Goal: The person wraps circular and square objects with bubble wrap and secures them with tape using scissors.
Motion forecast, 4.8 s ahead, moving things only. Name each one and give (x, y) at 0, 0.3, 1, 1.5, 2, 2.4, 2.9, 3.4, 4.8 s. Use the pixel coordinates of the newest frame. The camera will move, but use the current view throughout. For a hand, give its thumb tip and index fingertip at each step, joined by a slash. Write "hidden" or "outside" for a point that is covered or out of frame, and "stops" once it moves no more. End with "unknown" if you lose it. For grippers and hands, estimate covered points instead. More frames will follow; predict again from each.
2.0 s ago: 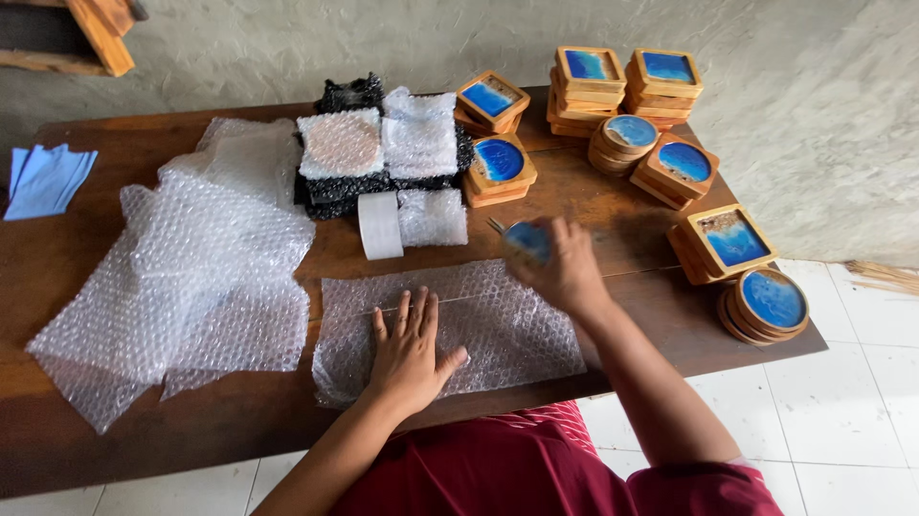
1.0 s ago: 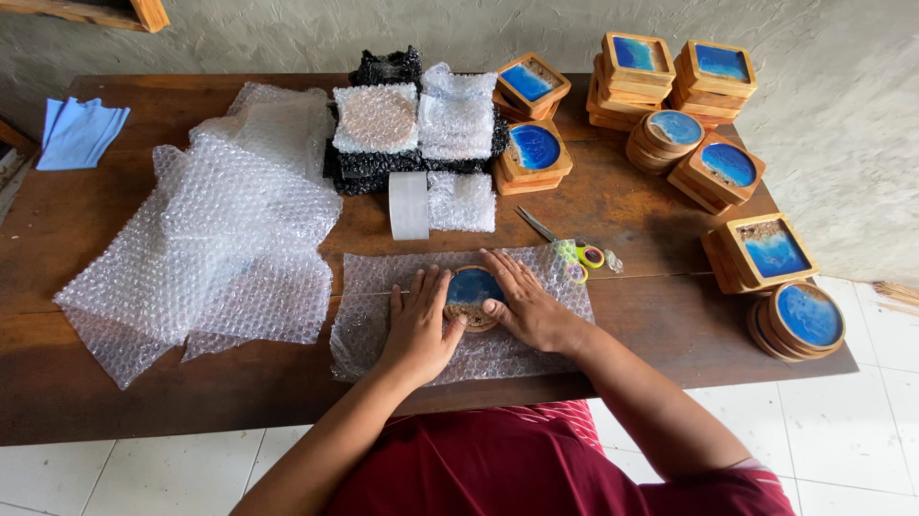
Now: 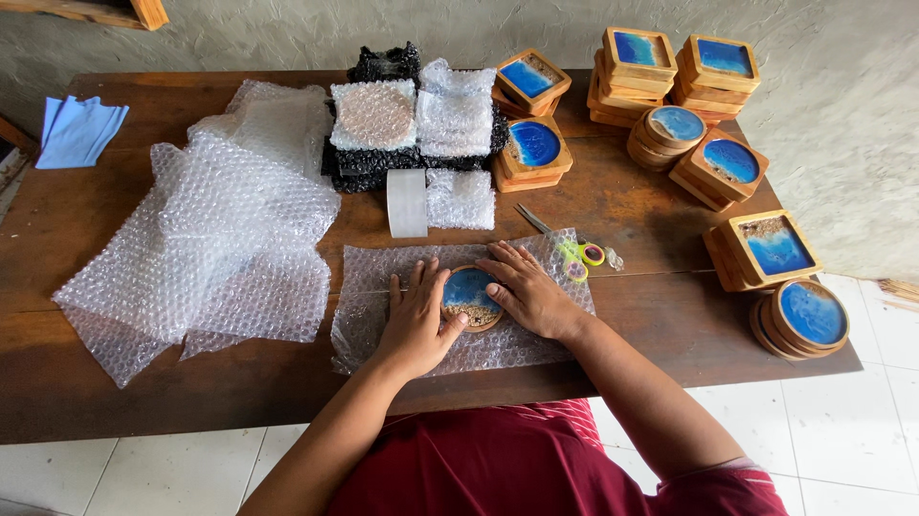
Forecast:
rectangular clear bubble wrap sheet: (462, 308) (463, 307) (459, 305) (431, 306) stops
left hand: (467, 316)/(448, 271) (476, 337)/(448, 274) (481, 333)/(447, 274) (463, 337)/(440, 279) (433, 291)/(433, 283) (425, 285)/(426, 285) (423, 305)/(429, 293) (425, 313)/(431, 303) (427, 307)/(434, 278)
right hand: (484, 289)/(477, 260) (535, 260)/(531, 244) (543, 268)/(548, 266) (444, 303)/(448, 298) (451, 302)/(442, 300) (467, 300)/(459, 269) (475, 313)/(469, 269) (454, 313)/(464, 263) (446, 321)/(443, 269)

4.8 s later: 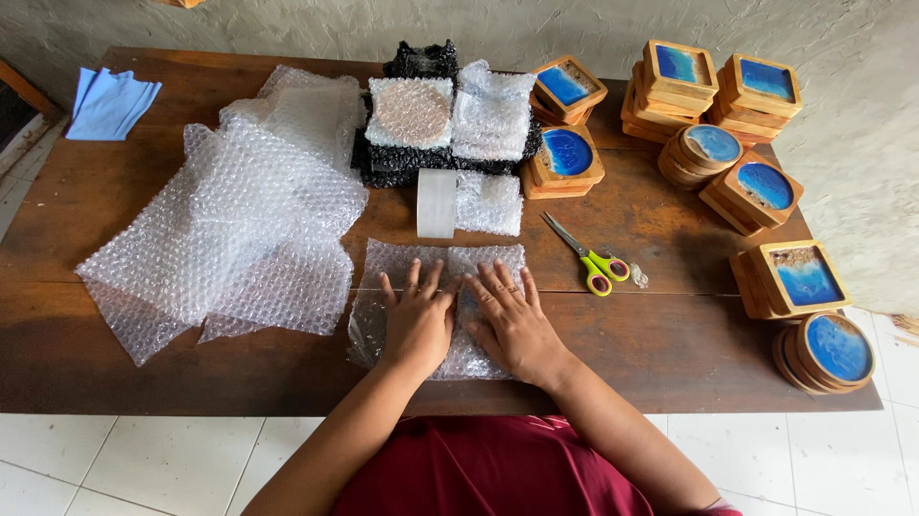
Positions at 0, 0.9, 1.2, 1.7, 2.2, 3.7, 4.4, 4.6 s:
rectangular clear bubble wrap sheet: (449, 311) (451, 310) (450, 312) (449, 311) (448, 313) (447, 313) (491, 311) (493, 313)
left hand: (448, 311)/(458, 282) (439, 312)/(443, 304) (451, 313)/(452, 302) (426, 307)/(431, 304) (370, 334)/(340, 333) (353, 320)/(350, 336) (512, 340)/(503, 353) (514, 347)/(504, 357)
right hand: (467, 327)/(468, 274) (475, 330)/(479, 269) (467, 337)/(479, 267) (463, 331)/(463, 277) (455, 340)/(453, 286) (458, 347)/(446, 293) (486, 349)/(474, 285) (485, 340)/(474, 278)

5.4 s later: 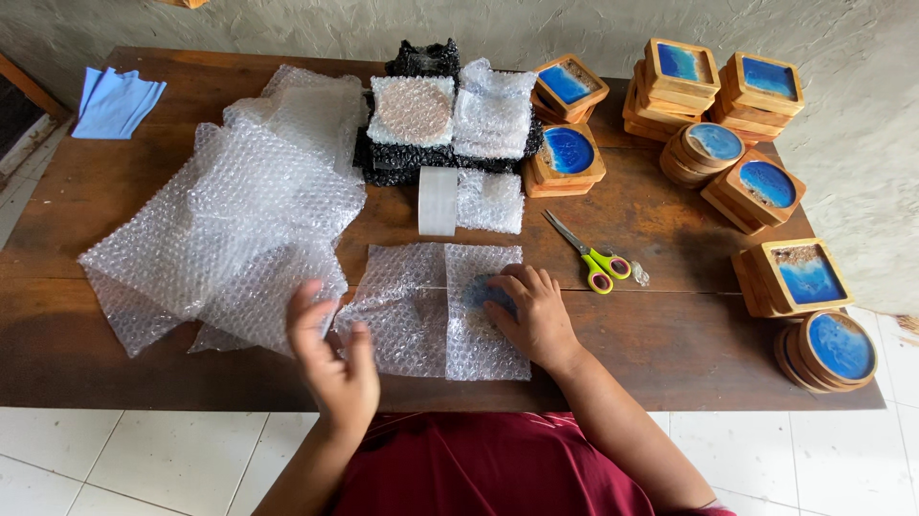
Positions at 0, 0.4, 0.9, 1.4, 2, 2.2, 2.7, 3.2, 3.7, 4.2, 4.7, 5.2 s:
round wooden coaster with blue resin: (490, 301) (490, 301) (488, 301) (475, 301) (464, 304) stops
left hand: (348, 320)/(316, 302) (439, 320)/(440, 308) (464, 329)/(467, 298) (461, 336)/(468, 278) (443, 283)/(448, 286) (447, 298)/(434, 302) (420, 309)/(416, 303) (426, 313)/(431, 291) (419, 314)/(427, 300) (443, 329)/(444, 290) (432, 335)/(423, 290) (362, 333)/(342, 340)
right hand: (488, 304)/(490, 283) (497, 301)/(493, 281) (518, 295)/(497, 271) (512, 297)/(499, 269) (484, 311)/(478, 282) (488, 305)/(482, 279) (492, 303)/(490, 274) (489, 306)/(487, 277) (460, 345)/(468, 281) (459, 340)/(458, 269) (451, 332)/(432, 299) (440, 330)/(427, 303)

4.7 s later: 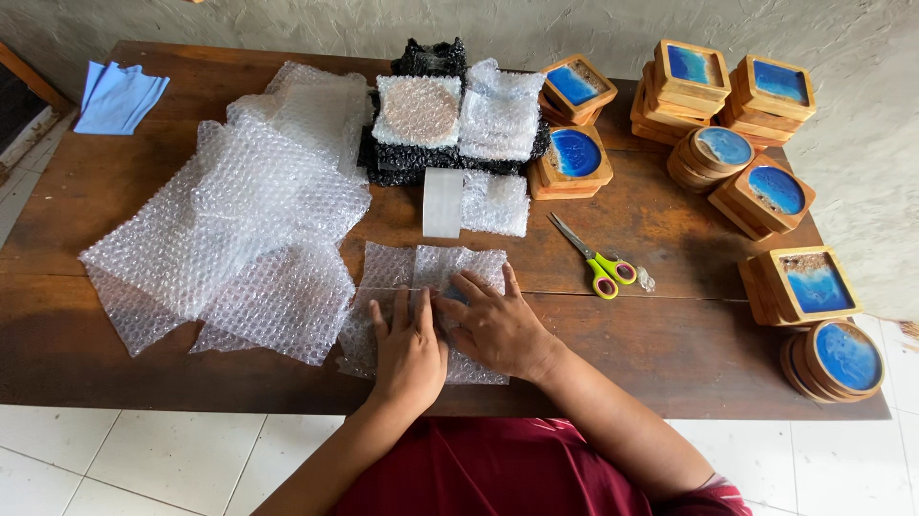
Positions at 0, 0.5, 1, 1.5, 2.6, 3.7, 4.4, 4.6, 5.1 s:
rectangular clear bubble wrap sheet: (438, 312) (432, 315) (451, 315) (474, 315) (479, 311) stops
left hand: (436, 338)/(427, 292) (365, 336)/(345, 341) (418, 338)/(417, 342) (488, 341)/(476, 347) (515, 383)/(511, 344) (500, 384)/(514, 365) (499, 403)/(511, 370) (500, 405)/(512, 372) (508, 351)/(506, 341)
right hand: (455, 335)/(436, 301) (444, 333)/(432, 305) (449, 337)/(437, 310) (488, 339)/(462, 259) (491, 266)/(493, 264) (492, 279)/(481, 272) (515, 280)/(518, 278) (503, 291)/(511, 298) (507, 293)/(510, 294)

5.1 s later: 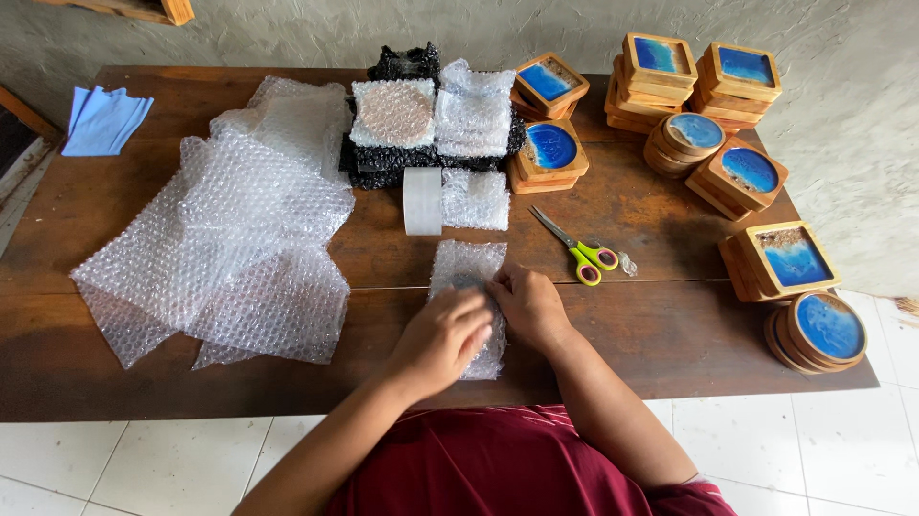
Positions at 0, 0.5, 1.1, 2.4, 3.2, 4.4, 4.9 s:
roll of clear tape: (422, 201) (422, 201) (422, 194) (479, 291) stops
left hand: (494, 340)/(493, 332) (497, 330)/(496, 293) (444, 214)/(390, 179) (488, 327)/(486, 312) (480, 274)/(479, 269) (492, 275)/(486, 259) (490, 238)/(481, 245)
right hand: (493, 287)/(497, 288) (505, 274)/(505, 258) (483, 286)/(479, 281) (515, 257)/(501, 262) (480, 288)/(498, 303) stops

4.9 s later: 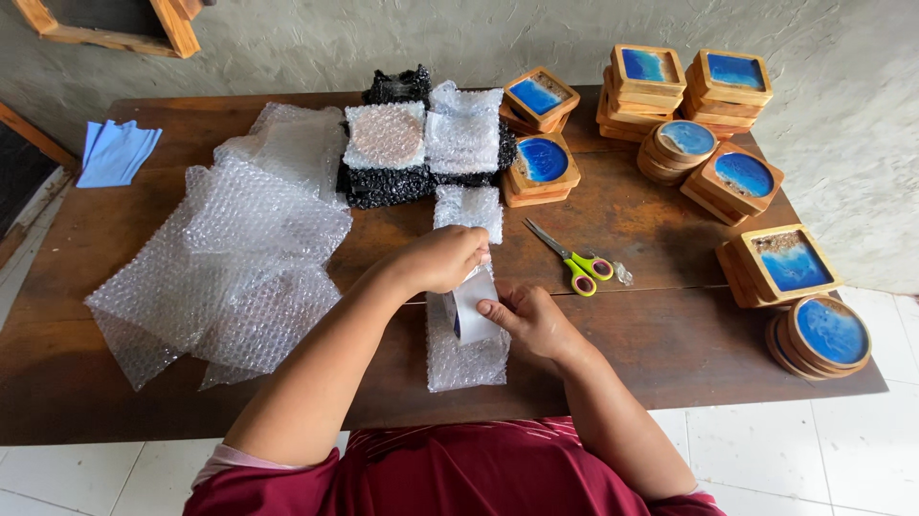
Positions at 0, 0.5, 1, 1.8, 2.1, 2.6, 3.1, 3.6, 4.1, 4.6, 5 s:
scissors with yellow-green handles: (570, 259) (570, 259) (570, 259) (570, 259) (570, 259) (564, 271) (557, 279) (527, 264) stops
left hand: (481, 253)/(473, 260) (477, 289)/(467, 283) (459, 262)/(459, 265) (468, 242)/(459, 251) (470, 246)/(459, 254) (472, 251)/(459, 256) (475, 254)/(466, 256) (473, 255)/(462, 255) (477, 251)/(475, 253) stops
right hand: (477, 307)/(494, 323) (474, 304)/(488, 319) (477, 306)/(490, 318) (473, 322)/(493, 321) (505, 309)/(505, 305) (577, 292)/(585, 275) (577, 314)/(569, 272) (568, 280)/(538, 258) (562, 282)/(533, 260) (559, 280)/(531, 256) (557, 276)/(533, 251)

